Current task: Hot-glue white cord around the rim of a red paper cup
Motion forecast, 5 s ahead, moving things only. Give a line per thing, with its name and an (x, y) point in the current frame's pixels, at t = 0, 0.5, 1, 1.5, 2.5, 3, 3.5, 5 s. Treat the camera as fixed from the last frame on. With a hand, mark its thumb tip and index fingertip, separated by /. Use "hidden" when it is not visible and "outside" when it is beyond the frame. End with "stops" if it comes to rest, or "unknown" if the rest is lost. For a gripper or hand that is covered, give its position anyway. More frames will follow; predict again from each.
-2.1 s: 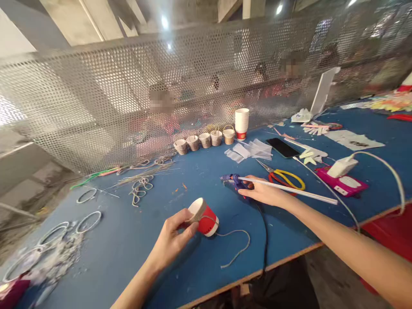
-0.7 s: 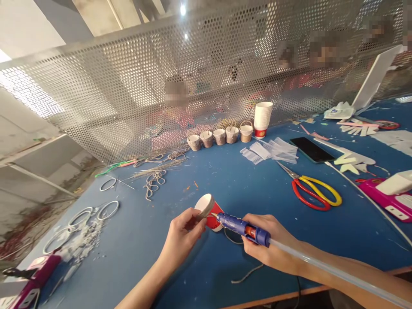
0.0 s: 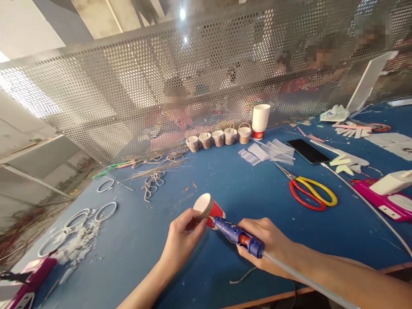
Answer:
red paper cup: (210, 211) (210, 214) (210, 214) (211, 217) (211, 219) (207, 215) (201, 211) (209, 225)
blue hot glue gun: (239, 237) (243, 229) (243, 228) (248, 220) (246, 221) (252, 194) (248, 190) (251, 191)
white cord: (245, 276) (249, 271) (249, 271) (260, 250) (260, 261) (259, 249) (258, 249) (247, 274)
left hand: (206, 220)/(206, 225) (206, 219)/(204, 226) (206, 219)/(203, 227) (203, 219)/(202, 225) (202, 219)/(201, 225) (196, 216)/(196, 222) (195, 218)/(195, 223) (203, 228)/(203, 237)
right hand: (240, 240)/(244, 243) (240, 234)/(247, 238) (240, 234)/(248, 240) (243, 225)/(257, 233) (242, 226)/(257, 233) (246, 199)/(249, 212) (256, 201)/(263, 198) (221, 222)/(220, 226)

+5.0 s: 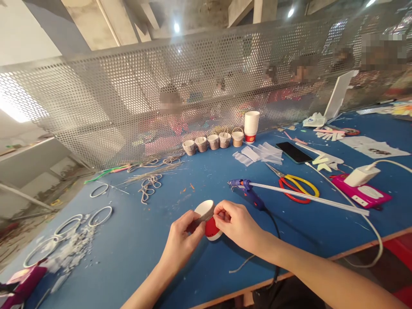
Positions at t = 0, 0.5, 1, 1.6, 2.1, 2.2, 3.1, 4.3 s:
red paper cup: (209, 221) (209, 223) (211, 226) (212, 226) (213, 229) (213, 229) (218, 234) (199, 195)
white cord: (245, 262) (244, 263) (245, 262) (246, 261) (246, 261) (246, 261) (247, 261) (237, 227)
left hand: (203, 223)/(203, 233) (205, 224)/(200, 234) (203, 222)/(198, 234) (201, 219)/(199, 235) (204, 217)/(199, 235) (204, 216)/(202, 230) (210, 222)/(210, 226) (193, 198)/(190, 197)
right hand: (219, 217)/(218, 221) (218, 218)/(218, 222) (217, 215)/(218, 222) (218, 215)/(220, 219) (221, 211)/(221, 217) (222, 210)/(221, 215) (221, 210)/(222, 215) (261, 180)/(256, 182)

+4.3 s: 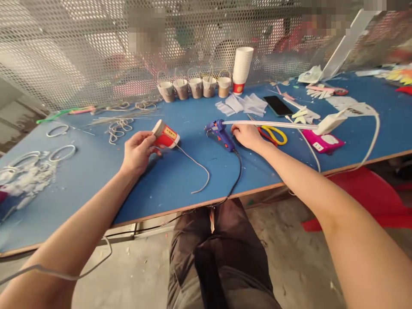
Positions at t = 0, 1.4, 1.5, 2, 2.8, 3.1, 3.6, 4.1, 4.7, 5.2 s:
red paper cup: (165, 136) (168, 132) (171, 132) (166, 137) (171, 135) (178, 138) (176, 137) (176, 137) (177, 139) (178, 141)
blue hot glue gun: (218, 130) (214, 127) (218, 127) (212, 127) (210, 127) (204, 138) (199, 142) stops
left hand: (157, 137)/(154, 137) (160, 135)/(161, 135) (160, 136)/(161, 136) (156, 139)/(159, 141) (161, 135)/(163, 140) (170, 136)/(173, 140) (173, 138)/(173, 141) (174, 140)/(175, 143) stops
right hand: (235, 131)/(230, 133) (214, 138)/(214, 138) (215, 139)/(217, 141) (210, 134)/(211, 140) (205, 135)/(207, 144) (202, 147)/(203, 151) (197, 149)/(202, 156) stops

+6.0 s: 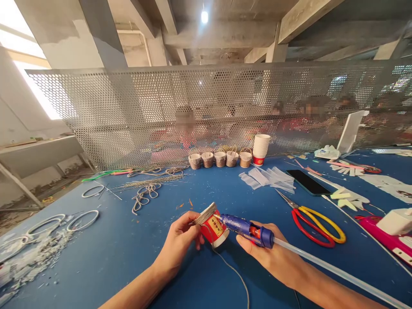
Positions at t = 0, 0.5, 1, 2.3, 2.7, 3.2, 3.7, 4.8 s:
red paper cup: (213, 226) (212, 225) (212, 227) (211, 228) (213, 231) (216, 237) (217, 241) (219, 241)
blue hot glue gun: (248, 230) (243, 237) (249, 224) (244, 211) stops
white cord: (238, 274) (239, 275) (239, 277) (244, 291) (244, 291) (243, 293) (242, 295) (244, 297)
left hand: (202, 227)/(204, 229) (205, 226)/(207, 228) (202, 226)/(203, 227) (207, 242)/(213, 231) (210, 240)/(215, 234) (211, 241)/(218, 238) (214, 240)/(223, 239) (213, 240)/(216, 241)
right hand: (241, 234)/(245, 247) (237, 242)/(238, 254) (241, 229)/(254, 250) (227, 229)/(224, 241) (220, 238)/(219, 236) (223, 231)/(222, 242) (223, 233)/(222, 245) (225, 228)/(225, 236)

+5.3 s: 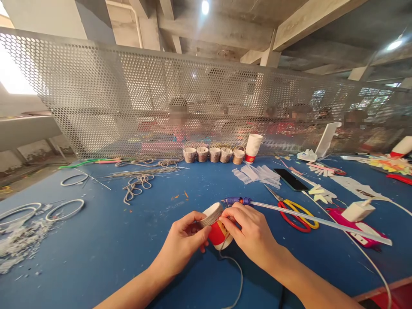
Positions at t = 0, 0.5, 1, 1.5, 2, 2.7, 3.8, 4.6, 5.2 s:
red paper cup: (218, 227) (218, 228) (218, 229) (218, 229) (222, 219) (222, 229) (222, 227) (219, 226) (219, 220)
left hand: (216, 226)/(212, 228) (215, 226)/(210, 232) (213, 225)/(208, 234) (207, 221)/(209, 232) (214, 222)/(217, 227) (214, 223)/(215, 229) (216, 228)/(212, 239) (215, 226)/(209, 237) (214, 223)/(215, 227)

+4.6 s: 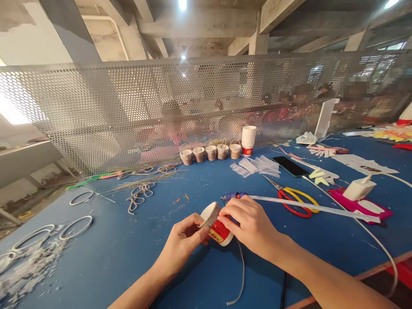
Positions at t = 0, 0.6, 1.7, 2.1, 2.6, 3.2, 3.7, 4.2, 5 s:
red paper cup: (217, 225) (217, 219) (203, 207) (206, 208) (204, 209) (208, 209) (207, 209) (208, 212) (210, 215)
blue hot glue gun: (236, 196) (236, 196) (236, 196) (237, 199) (235, 215) (234, 221) (233, 227) (237, 223) (239, 223)
white cord: (243, 268) (244, 267) (236, 257) (238, 258) stops
left hand: (213, 226)/(209, 236) (212, 222)/(214, 226) (199, 213)/(199, 215) (201, 214)/(201, 217) (202, 214)/(201, 216) (207, 215)/(205, 217) stops
right hand: (222, 212)/(223, 222) (222, 210)/(222, 216) (247, 228)/(255, 238) (233, 205)/(234, 206) (231, 222)/(238, 229) (230, 227)/(232, 229) (230, 229)/(235, 232) (231, 228)/(237, 233) (233, 228)/(240, 233)

